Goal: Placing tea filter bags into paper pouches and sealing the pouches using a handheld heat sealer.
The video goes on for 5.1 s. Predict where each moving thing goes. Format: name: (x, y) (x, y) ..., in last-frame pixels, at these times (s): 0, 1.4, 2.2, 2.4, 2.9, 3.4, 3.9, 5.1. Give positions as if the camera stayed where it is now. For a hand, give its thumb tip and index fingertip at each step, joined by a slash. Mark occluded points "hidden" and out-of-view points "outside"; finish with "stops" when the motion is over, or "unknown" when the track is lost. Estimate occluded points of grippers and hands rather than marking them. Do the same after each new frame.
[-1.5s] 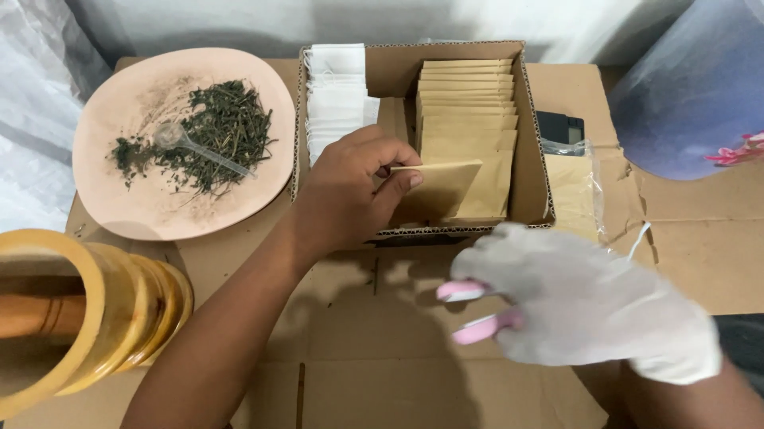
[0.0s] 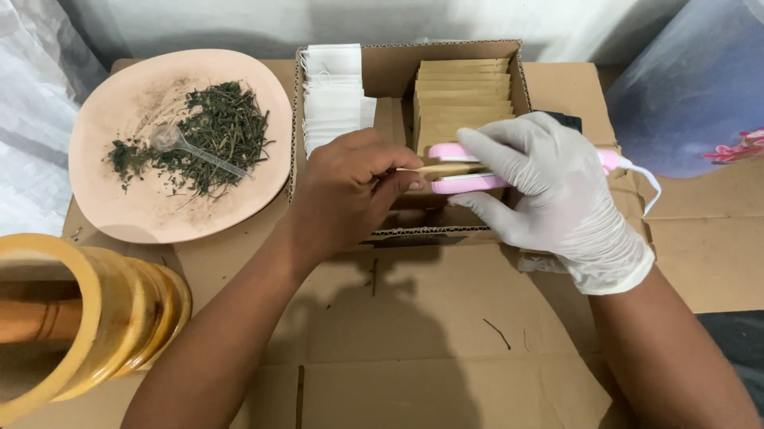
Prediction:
pink handheld heat sealer: (489, 170) (483, 179) stops
left hand: (420, 174)/(418, 172) (434, 199)/(426, 165) (429, 207)/(419, 176) (420, 210)/(412, 185) (425, 207)/(406, 198) stops
right hand: (465, 183)/(459, 136) (449, 186)/(457, 153) (447, 191)/(458, 159) stops

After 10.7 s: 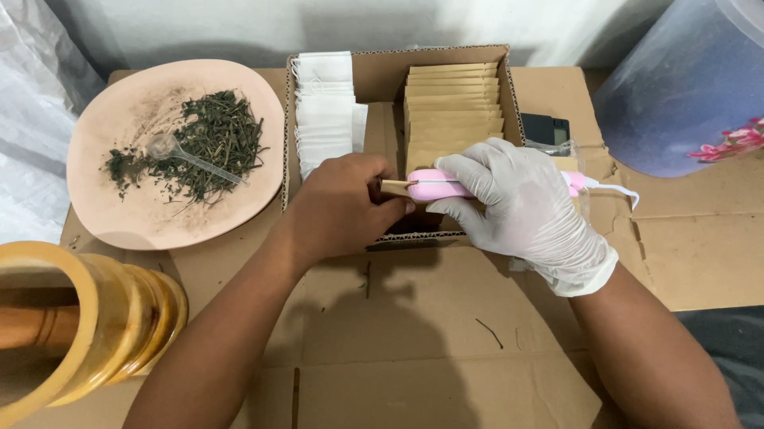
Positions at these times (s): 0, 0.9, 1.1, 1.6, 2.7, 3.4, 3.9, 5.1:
pink handheld heat sealer: (467, 185) (472, 167) (474, 177) (457, 191) (456, 196) (450, 199) (448, 200) (445, 171)
brown paper pouch: (411, 195) (413, 191) (418, 182) (422, 189) (422, 196) (422, 200) stops
left hand: (407, 205)/(391, 196) (397, 193)/(365, 200) (401, 196)/(377, 202) (402, 209)/(396, 208) (406, 214)/(390, 214) (396, 213)/(384, 214) (401, 214)/(390, 215) (412, 188)/(409, 160)
right hand: (433, 194)/(446, 168) (436, 176)/(447, 131) (434, 185)/(452, 128) (411, 209)/(428, 154) (443, 204)/(424, 162) (427, 206)/(420, 168) (428, 209)/(419, 173) (442, 183)/(464, 156)

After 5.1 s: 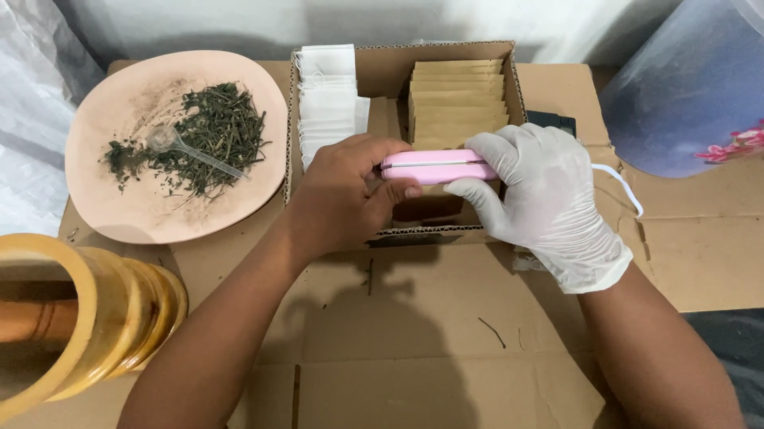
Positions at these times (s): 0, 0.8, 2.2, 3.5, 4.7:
left hand: (417, 183)/(414, 154) (413, 181)/(411, 163) (439, 221)/(404, 221) (434, 222)/(414, 219) (434, 221)/(412, 221)

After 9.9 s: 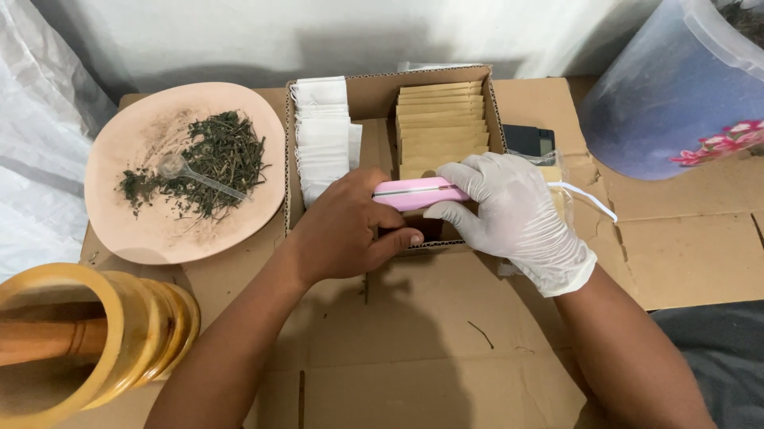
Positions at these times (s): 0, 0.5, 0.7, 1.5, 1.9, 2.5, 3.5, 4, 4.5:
pink handheld heat sealer: (434, 192) (434, 192) (434, 192) (434, 190) (453, 172) (487, 196) (465, 294) (474, 290) (474, 290)
brown paper pouch: (415, 217) (415, 217) (415, 217) (411, 220) (417, 211) (420, 202) (423, 214) (425, 206) (438, 191)
left hand: (414, 234)/(398, 236) (414, 234)/(399, 237) (415, 235)/(400, 238) (394, 213)/(376, 161) (392, 209)/(381, 161) (394, 196)/(389, 204) (397, 200)/(394, 217) (389, 187)/(381, 202) (393, 198)/(386, 216)
right hand: (428, 212)/(438, 181) (427, 212)/(438, 182) (428, 212)/(438, 181) (428, 209)/(439, 174) (449, 202)/(459, 147) (485, 224)/(481, 172) (480, 310)/(474, 294) (460, 226)/(467, 181) (466, 179)/(462, 162)

